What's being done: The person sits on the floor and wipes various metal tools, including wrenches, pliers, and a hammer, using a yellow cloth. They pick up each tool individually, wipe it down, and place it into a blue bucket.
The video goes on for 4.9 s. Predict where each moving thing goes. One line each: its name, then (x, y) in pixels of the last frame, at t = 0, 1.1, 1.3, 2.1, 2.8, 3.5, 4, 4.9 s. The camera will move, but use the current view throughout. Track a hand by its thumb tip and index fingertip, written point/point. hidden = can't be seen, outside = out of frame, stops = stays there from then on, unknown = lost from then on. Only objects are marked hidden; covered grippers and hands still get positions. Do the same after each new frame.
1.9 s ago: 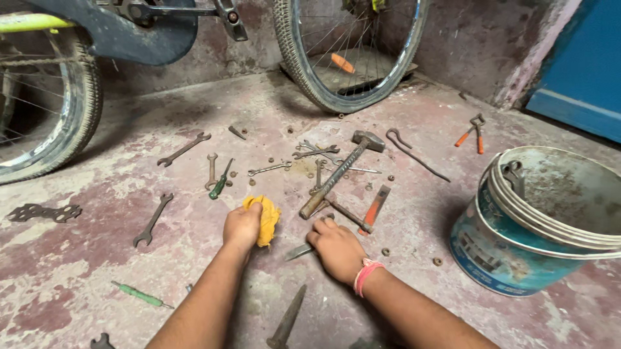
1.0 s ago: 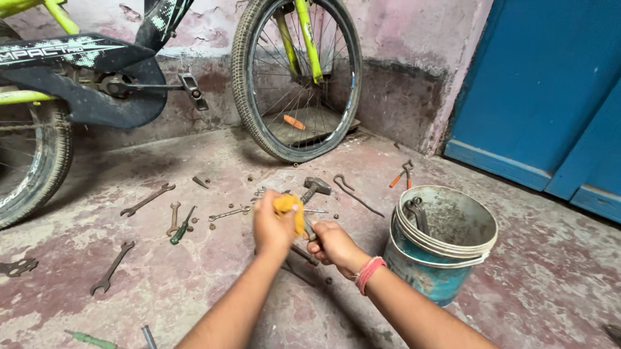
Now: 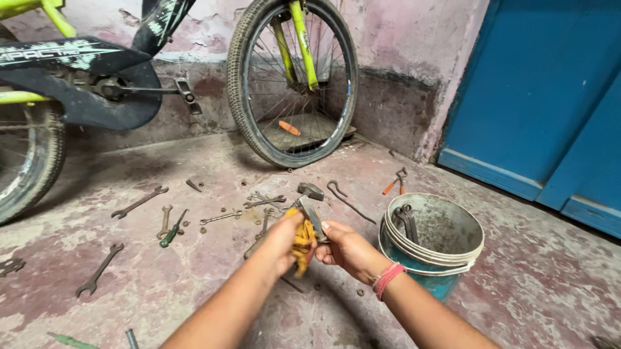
yellow cloth: (303, 238) (289, 208) (301, 223) (302, 214) (296, 208) (301, 220) stops
short flat steel chisel: (313, 219) (318, 219) (318, 213) (320, 224) (317, 223) (322, 229) (326, 232) (327, 239)
left hand: (298, 215)/(307, 216) (291, 199)/(293, 198) (301, 209)/(305, 209) (303, 209)/(300, 198) (294, 208)/(288, 196) (303, 214)/(297, 208) (306, 214)/(308, 215) (304, 212)/(305, 218)
right hand: (326, 224)/(314, 231) (327, 226)/(325, 230) (328, 224)/(325, 227) (323, 231)/(318, 228) (321, 229)/(316, 227) (325, 233)/(319, 233) (327, 232)/(322, 228) (333, 230)/(322, 246)

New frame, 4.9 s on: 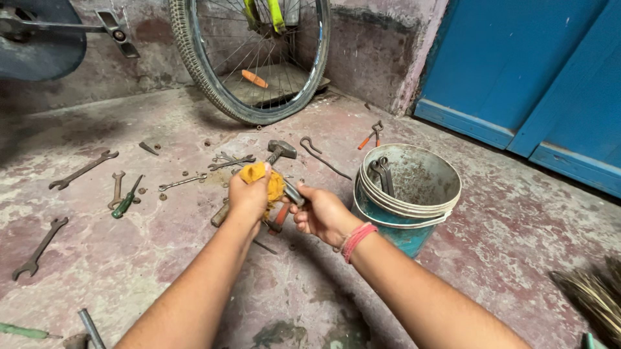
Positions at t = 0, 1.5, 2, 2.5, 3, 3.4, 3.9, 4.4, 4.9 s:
yellow cloth: (266, 181) (278, 180) (290, 178) (270, 176) (260, 181) (266, 196) (259, 220) (259, 207) (293, 199)
short flat steel chisel: (293, 194) (299, 191) (308, 186) (301, 184) (298, 176) (295, 171) (287, 206) (305, 213) (303, 212)
left hand: (267, 167)/(269, 173) (275, 185)/(271, 171) (284, 188)/(282, 171) (286, 173)/(271, 176) (270, 167)/(272, 165) (258, 175)/(268, 171) (246, 196)/(262, 177) (260, 188)/(262, 189) (293, 198)/(283, 196)
right hand: (299, 185)/(288, 202) (295, 202)/(297, 185) (297, 196)/(299, 179) (294, 193)/(298, 176) (305, 182)/(304, 169) (303, 165)/(301, 167) (287, 201)/(290, 192) (313, 203)/(309, 206) (310, 195)/(296, 199)

